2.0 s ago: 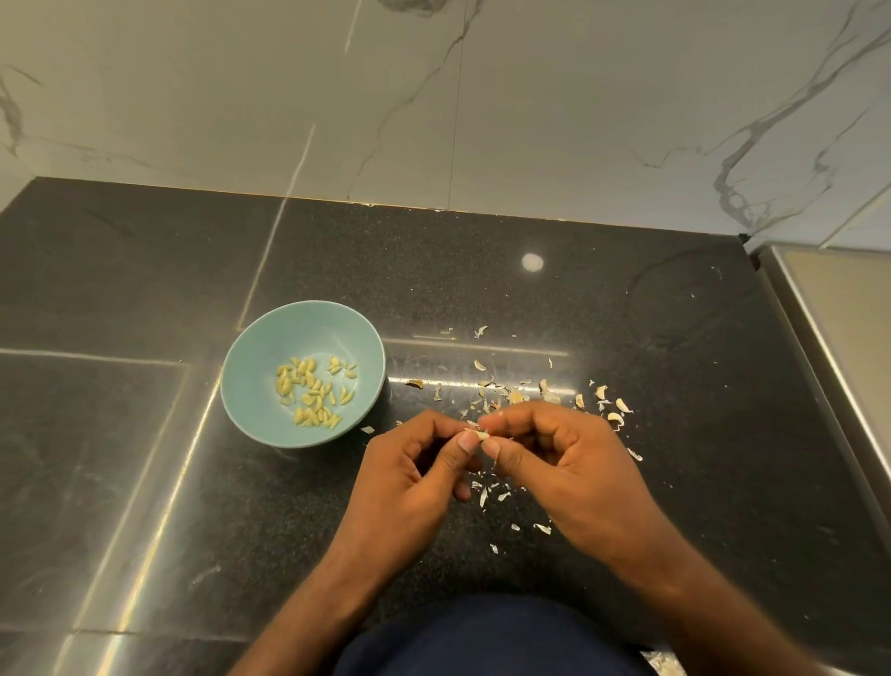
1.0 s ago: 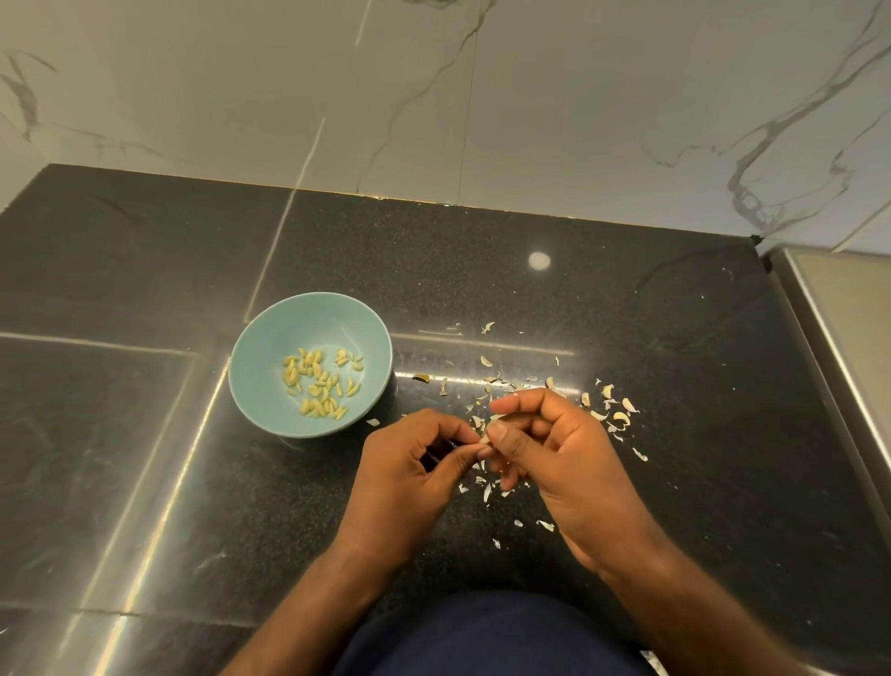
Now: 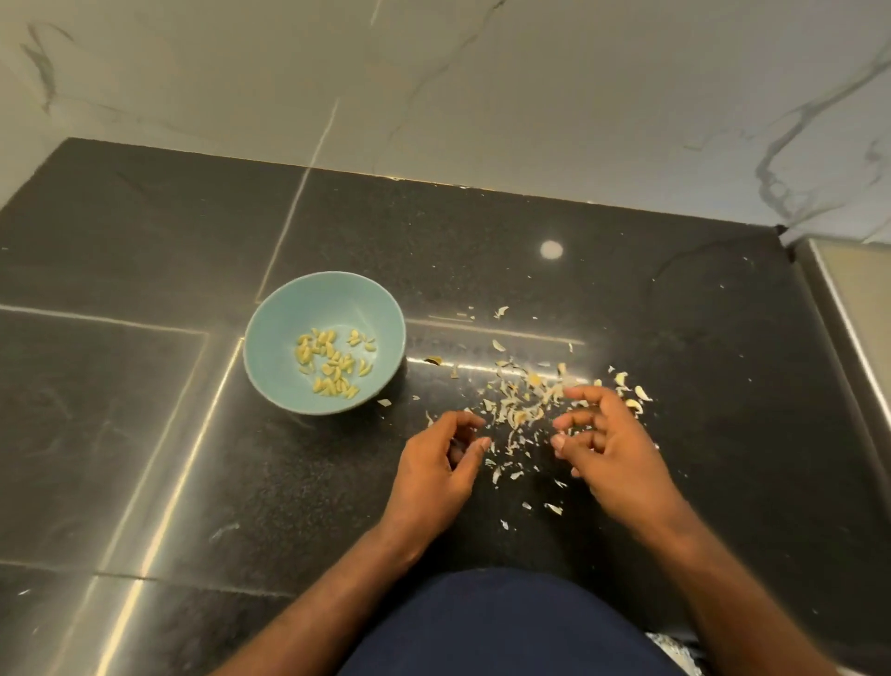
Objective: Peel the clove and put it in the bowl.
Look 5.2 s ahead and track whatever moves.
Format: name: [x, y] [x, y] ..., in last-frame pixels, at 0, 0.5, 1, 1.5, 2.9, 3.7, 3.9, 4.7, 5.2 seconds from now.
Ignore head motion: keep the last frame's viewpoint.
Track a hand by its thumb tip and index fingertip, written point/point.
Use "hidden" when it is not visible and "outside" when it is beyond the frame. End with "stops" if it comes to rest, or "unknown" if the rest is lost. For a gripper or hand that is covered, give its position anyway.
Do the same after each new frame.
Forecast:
small pale garlic clove: hidden hidden hidden hidden [595, 436] [540, 423] [538, 410] [534, 408] [542, 400]
left hand: [484, 440]/[486, 433] [495, 426]/[498, 442] [485, 429]/[494, 416] [519, 424]/[522, 420] [472, 428]/[476, 416] [529, 423]/[541, 428] [529, 411]/[544, 406] [539, 410]/[550, 421] [511, 393]/[522, 413]
right hand: [555, 432]/[555, 407] [553, 493]/[543, 479] [522, 413]/[519, 398] [530, 416]/[522, 411] [596, 434]/[588, 418] [542, 429]/[536, 421] [538, 418]/[532, 408] [540, 415]/[531, 406] [553, 400]/[546, 393]

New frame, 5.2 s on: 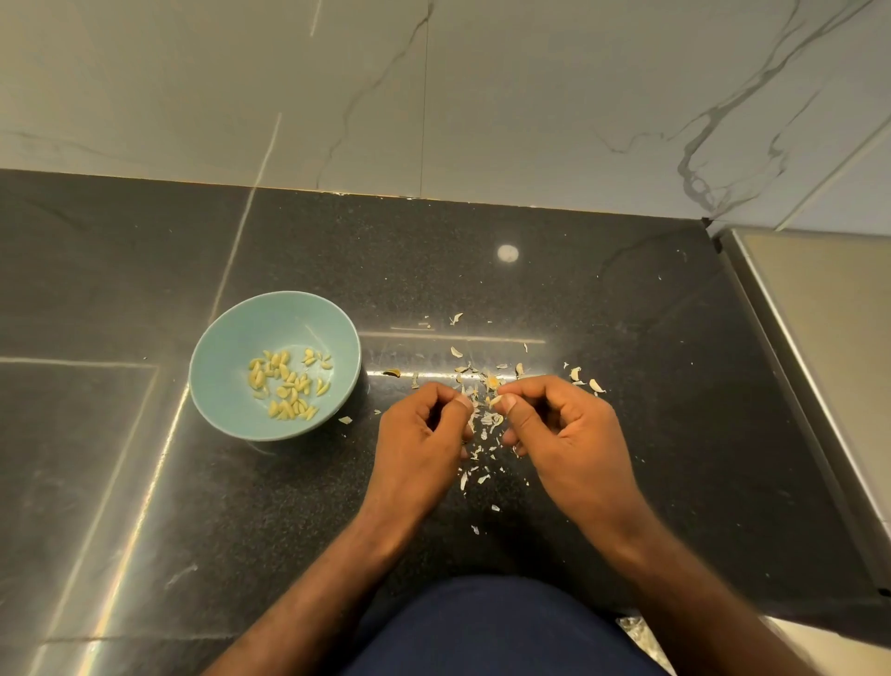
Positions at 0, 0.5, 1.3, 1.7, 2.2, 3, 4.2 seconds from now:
small pale garlic clove: [496, 401] [500, 401] [494, 421] [498, 419] [496, 427] [488, 444] [479, 441]
left hand: [466, 398]/[478, 416] [487, 404]/[495, 395] [457, 427]/[474, 427] [495, 427]/[496, 408] [494, 433]/[497, 428] [482, 444]/[492, 438] [474, 441]/[490, 439]
right hand: [506, 401]/[498, 394] [507, 404]/[504, 394] [502, 428]/[496, 421] [503, 424]/[499, 427] [503, 428]/[503, 432] [485, 445]/[488, 449] [479, 441]/[484, 453]

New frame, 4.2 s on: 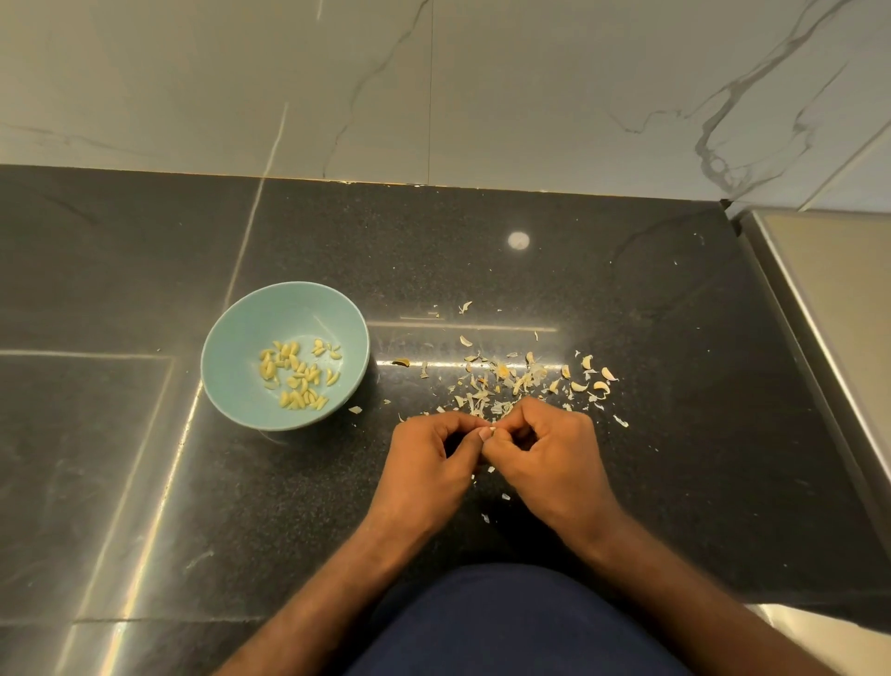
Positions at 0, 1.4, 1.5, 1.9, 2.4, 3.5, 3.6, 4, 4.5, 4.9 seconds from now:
small pale garlic clove: [489, 431] [504, 423] [499, 420] [496, 417] [492, 413] [490, 406] [493, 403] [486, 394] stops
left hand: [484, 431]/[500, 428] [494, 429]/[501, 420] [493, 426]/[499, 420] [489, 422]/[496, 419] [486, 416]/[483, 428] [487, 391]/[487, 430] [490, 387]/[489, 428] [480, 394]/[480, 411] [482, 394]/[483, 420] [475, 390]/[480, 419]
right hand: [489, 430]/[494, 442] [519, 412]/[512, 432] [530, 411]/[523, 432] [502, 422]/[492, 399] [495, 406]/[493, 428] [496, 402]/[491, 412] [497, 397]/[494, 412] [490, 392]/[490, 430] [489, 404]/[474, 384] [489, 401]/[480, 396]

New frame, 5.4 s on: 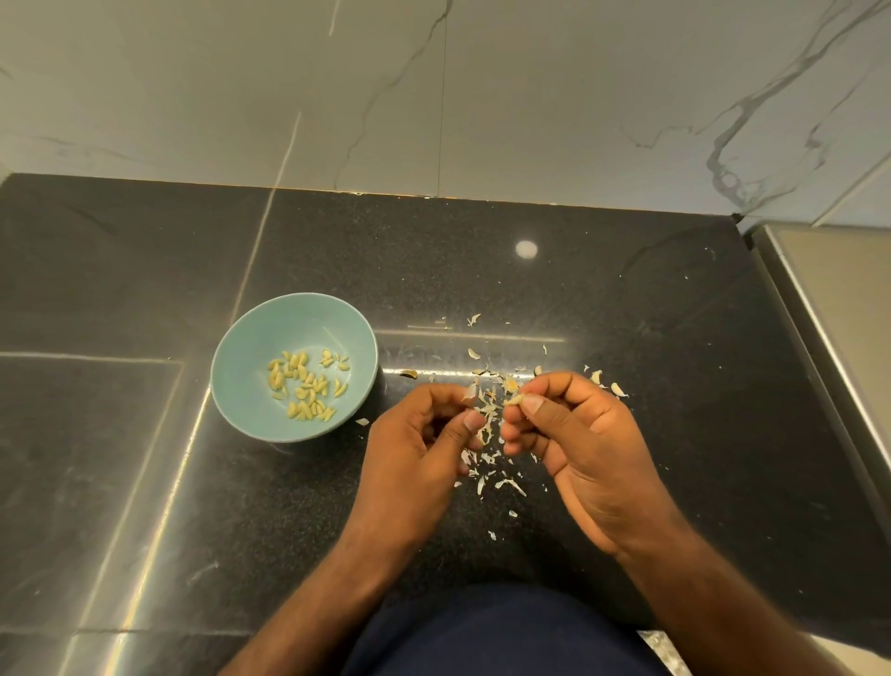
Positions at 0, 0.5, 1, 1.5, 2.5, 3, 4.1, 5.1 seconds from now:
small pale garlic clove: [514, 400] [492, 413] [485, 422] [490, 419] [501, 420] [491, 421] [482, 424] [489, 406]
left hand: [474, 413]/[480, 404] [497, 421]/[509, 411] [486, 421]/[488, 429] [489, 421]/[496, 420] [493, 423]/[500, 414] [490, 428]/[499, 427] [482, 426]/[488, 434] [472, 442]/[464, 439]
right hand: [531, 407]/[519, 398] [500, 423]/[495, 411] [498, 426]/[486, 412] [497, 433]/[485, 406] [502, 425]/[501, 397] [501, 431]/[487, 415] [492, 435]/[479, 412] [501, 420]/[488, 397]

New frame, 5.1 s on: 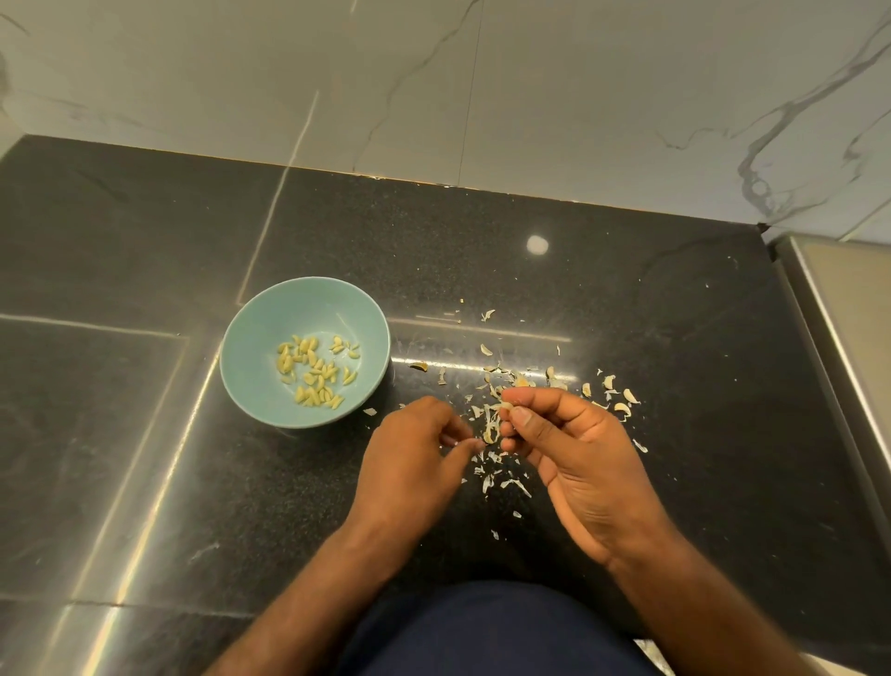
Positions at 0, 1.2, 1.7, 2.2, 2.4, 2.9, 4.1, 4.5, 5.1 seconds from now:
small pale garlic clove: [504, 407] [420, 416] hidden hidden hidden hidden hidden hidden hidden
small pale garlic clove: hidden hidden hidden hidden hidden hidden [555, 428] [568, 420] [521, 409]
left hand: [482, 440]/[474, 437] [428, 423]/[411, 395] [425, 449]/[423, 429] [455, 449]/[462, 436] [491, 449]/[484, 409] [473, 411]/[470, 388] [549, 449]/[550, 418] [571, 432]/[578, 422] [518, 413]/[524, 400]
right hand: [516, 422]/[504, 397] [422, 407]/[424, 367] [395, 355]/[378, 324] [535, 454]/[523, 424] [508, 459]/[494, 430] [629, 428]/[635, 413] [563, 431]/[553, 429] [570, 426]/[562, 418] [525, 411]/[518, 407]

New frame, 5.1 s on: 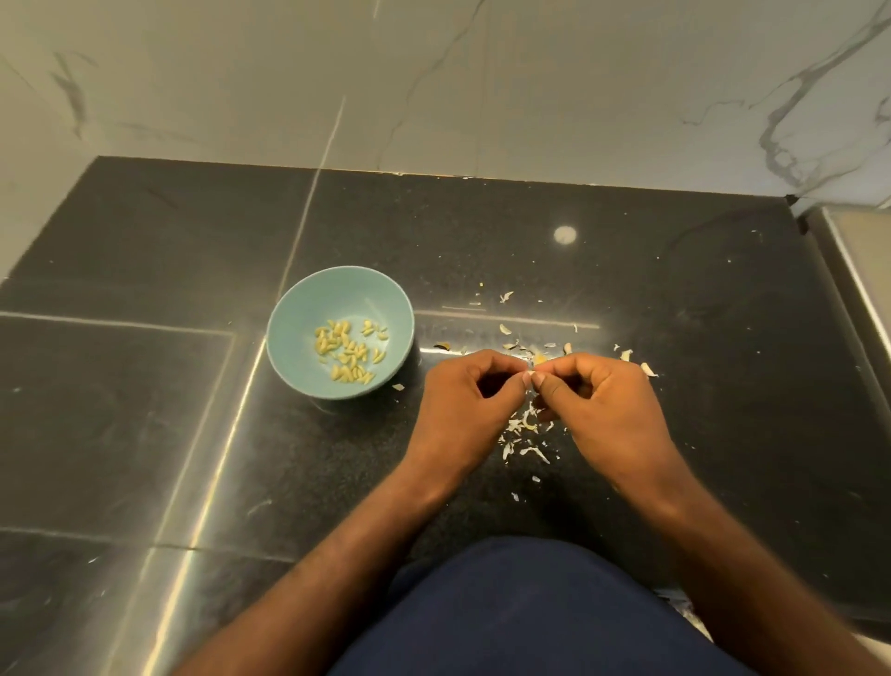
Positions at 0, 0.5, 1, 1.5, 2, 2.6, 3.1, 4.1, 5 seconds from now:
small pale garlic clove: [532, 374] [546, 371] [557, 379] [549, 375] [549, 386] [564, 368] [561, 374] [549, 377] [552, 379]
left hand: [529, 377]/[535, 366] [544, 372]/[542, 360] [551, 378]/[552, 379] [538, 377]/[550, 378] [547, 378]/[553, 365] [548, 372]/[568, 366] [561, 382]/[573, 362] [553, 391]/[553, 369] [539, 385]/[556, 362]
right hand: [536, 376]/[529, 372] [552, 379]/[550, 379] [555, 380]/[565, 388] [553, 374]/[554, 380] [563, 374]/[557, 378] [602, 357]/[601, 362] [590, 371]/[574, 371] [581, 344]/[578, 363] [554, 380]/[550, 385]

